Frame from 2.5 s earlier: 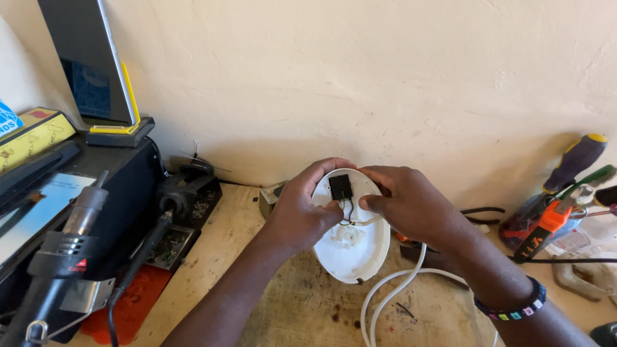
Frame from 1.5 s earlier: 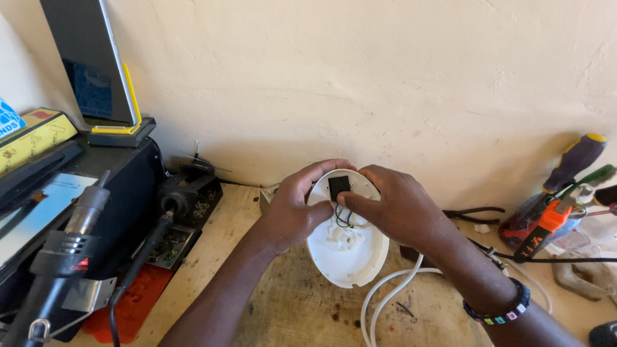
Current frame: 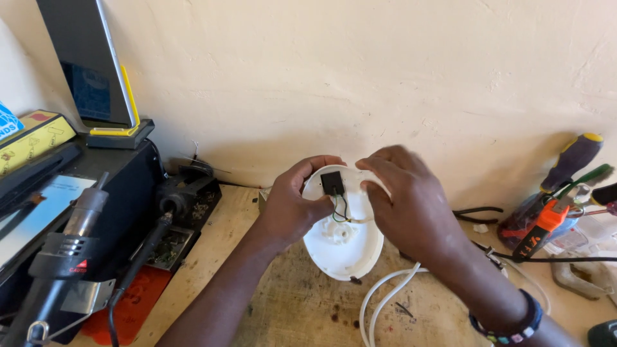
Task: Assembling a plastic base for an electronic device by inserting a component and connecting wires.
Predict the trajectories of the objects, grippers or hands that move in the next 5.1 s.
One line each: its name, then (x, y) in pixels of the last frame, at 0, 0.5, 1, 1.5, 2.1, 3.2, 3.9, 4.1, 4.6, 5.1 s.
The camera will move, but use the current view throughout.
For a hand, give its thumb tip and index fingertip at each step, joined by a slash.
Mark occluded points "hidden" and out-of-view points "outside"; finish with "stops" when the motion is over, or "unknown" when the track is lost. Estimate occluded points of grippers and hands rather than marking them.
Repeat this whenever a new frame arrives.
white oval plastic base: (342, 224) (337, 206) (339, 200) (336, 196) (335, 197) (338, 208) (342, 223) (343, 228) (347, 225) (339, 218)
small black connector with wires: (332, 183) (324, 170) (325, 170) (319, 167) (316, 166) (320, 170) (333, 182) (333, 186) (340, 181) (330, 175)
white power cord with plug: (409, 275) (387, 285) (387, 284) (387, 282) (387, 282) (403, 275) (408, 270) stops
left hand: (329, 206)/(338, 161) (326, 196)/(329, 151) (328, 193)/(327, 149) (327, 187)/(318, 146) (325, 188)/(314, 145) (333, 184)/(321, 153) (349, 198)/(334, 148) (348, 202)/(337, 154) (341, 193)/(339, 150) (330, 186)/(327, 145)
right hand: (367, 183)/(359, 163) (357, 197)/(345, 189) (348, 195)/(351, 197) (352, 189)/(341, 188) (346, 196)/(335, 178) (348, 205)/(333, 196) (337, 180)/(333, 185) (345, 185)/(347, 193) (344, 183)/(345, 192) (339, 178)/(346, 175)

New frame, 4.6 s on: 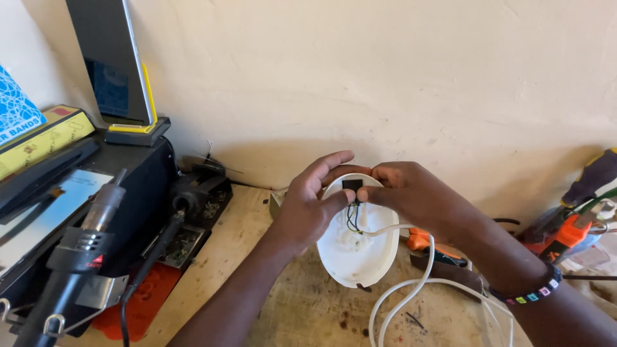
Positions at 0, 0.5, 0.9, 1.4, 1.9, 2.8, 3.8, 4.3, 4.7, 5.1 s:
white oval plastic base: (358, 230) (349, 224) (355, 169) (355, 186) (353, 234) (352, 239) stops
small black connector with wires: (352, 186) (341, 180) hidden hidden hidden hidden hidden hidden hidden hidden
white power cord with plug: (424, 280) (421, 281) (419, 282) (389, 308) (388, 298) stops
left hand: (352, 199)/(351, 154) (341, 190)/(340, 149) (346, 175)/(318, 135) (340, 173)/(344, 166) (341, 174)/(354, 192) (344, 179)/(358, 194) stops
right hand: (356, 189)/(356, 197) (351, 183)/(357, 180) (376, 190)/(379, 173) (339, 231)/(346, 216) (360, 225)/(381, 177) (376, 224)/(381, 186) stops

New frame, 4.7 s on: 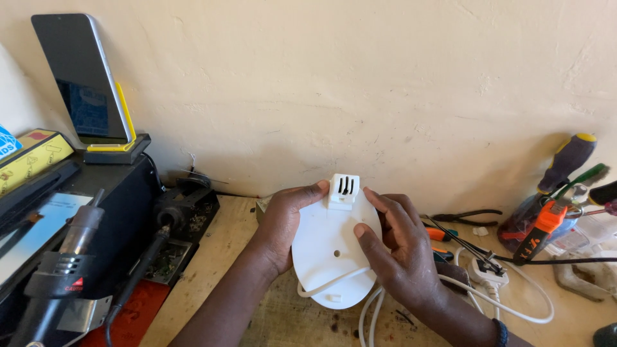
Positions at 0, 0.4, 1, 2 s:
white oval plastic base: (335, 246) (337, 244) (333, 256) (335, 264)
thin black screwdriver: (453, 237) (453, 237) hidden (375, 245)
left hand: (328, 183)/(343, 198) (328, 186)/(344, 198) (347, 217)/(344, 189) (349, 227)/(351, 203)
right hand: (362, 229)/(366, 191) (363, 225)/(365, 191) (454, 231)/(457, 229) (378, 254)/(375, 255)

